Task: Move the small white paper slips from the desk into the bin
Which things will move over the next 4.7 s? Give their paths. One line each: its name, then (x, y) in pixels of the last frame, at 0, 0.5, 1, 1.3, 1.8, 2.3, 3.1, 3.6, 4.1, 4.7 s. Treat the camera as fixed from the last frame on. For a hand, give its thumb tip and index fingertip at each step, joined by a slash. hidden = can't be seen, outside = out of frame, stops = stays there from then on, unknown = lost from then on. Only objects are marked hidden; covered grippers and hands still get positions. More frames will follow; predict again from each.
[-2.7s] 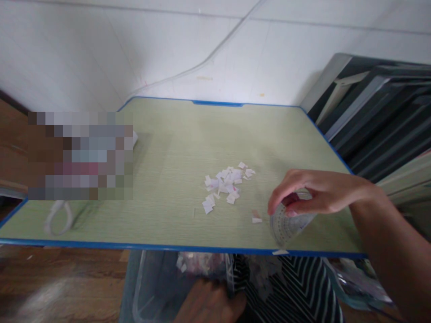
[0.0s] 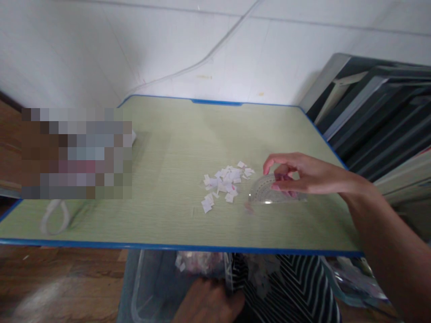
clear plastic protractor: (275, 191) (250, 216) (251, 222) (225, 219) (226, 223) (229, 199) (245, 195) (240, 195) (241, 196) (257, 201)
pinkish paper slip: (249, 207) (239, 234) (238, 239) (208, 235) (207, 241) hidden hidden hidden hidden hidden
square white paper slip: (206, 206) (206, 206) (206, 206) (206, 206) (206, 206) (207, 206) (226, 223) stops
right hand: (270, 188)/(265, 180) (247, 213)/(256, 207) (249, 217)/(246, 214) (226, 214)/(222, 208) (226, 218)/(220, 213) (234, 191)/(221, 188) (244, 185)/(234, 185) (242, 188)/(232, 185) (242, 198)/(233, 195) (254, 195)/(243, 195)

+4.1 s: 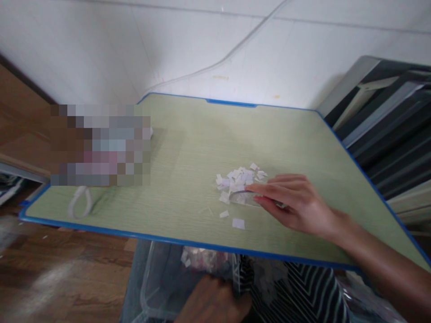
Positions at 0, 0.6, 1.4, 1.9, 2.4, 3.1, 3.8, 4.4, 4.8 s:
clear plastic protractor: (255, 198) (271, 204) (269, 203) (254, 207) (265, 203) (266, 213) (248, 204) (261, 199) (292, 221)
square white paper slip: (238, 223) (238, 223) (238, 223) (238, 223) (238, 223) (240, 228) (252, 231) (252, 231) (269, 255)
narrow white paper slip: hidden hidden (252, 226) (252, 226) (252, 226) (252, 226) (252, 226) (252, 226) (284, 253)
small white paper slip: (224, 214) (224, 214) (224, 214) (224, 214) (235, 210) (235, 213) (219, 212) (230, 202) hidden
right hand: (255, 200)/(245, 196) (267, 198)/(256, 197) (265, 195)/(255, 196) (253, 199)/(244, 198) (264, 199)/(252, 199) (267, 206)/(257, 206) (250, 197)/(242, 194) (260, 192)/(251, 192) (284, 212)/(279, 215)

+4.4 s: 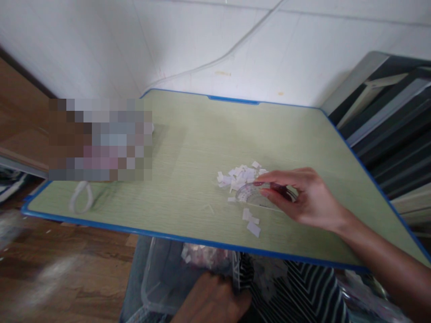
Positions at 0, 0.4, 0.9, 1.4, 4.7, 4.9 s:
clear plastic protractor: (263, 196) (294, 220) (288, 233) (302, 242) (285, 215) (286, 209)
square white paper slip: (253, 229) (270, 253) hidden hidden hidden hidden
narrow white paper slip: (254, 220) (285, 251) (290, 255) hidden hidden hidden
left hand: (239, 302)/(237, 310) (236, 306)/(239, 308) (236, 311)/(238, 310) unknown
right hand: (262, 190)/(253, 189) (286, 210)/(280, 213) (282, 224)/(300, 223) (296, 237)/(315, 234) (279, 203)/(274, 207) (282, 196)/(277, 201)

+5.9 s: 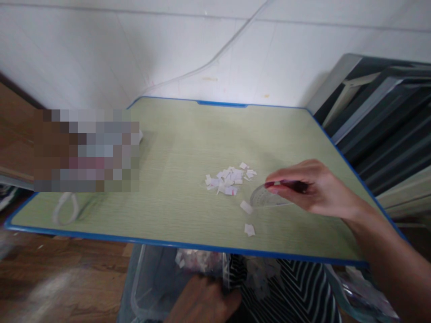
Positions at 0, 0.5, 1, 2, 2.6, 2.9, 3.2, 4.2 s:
clear plastic protractor: (273, 196) (272, 213) (278, 234) (262, 188) (262, 179) (265, 183) (263, 202) (252, 200)
angular white paper slip: (250, 231) (250, 235) (267, 257) hidden hidden hidden hidden hidden
rectangular white paper slip: (246, 207) (261, 238) (278, 258) hidden hidden hidden hidden hidden
white paper slip with pink mark: (231, 191) (231, 191) (231, 191) (231, 191) (231, 191) (234, 201) (235, 201) (225, 211)
right hand: (268, 188)/(265, 193) (266, 201)/(262, 204) (268, 221)/(269, 225) (259, 175)/(259, 181) (259, 169)/(261, 174) (261, 173)/(262, 178) (258, 187)/(261, 193) (251, 191)/(253, 195)

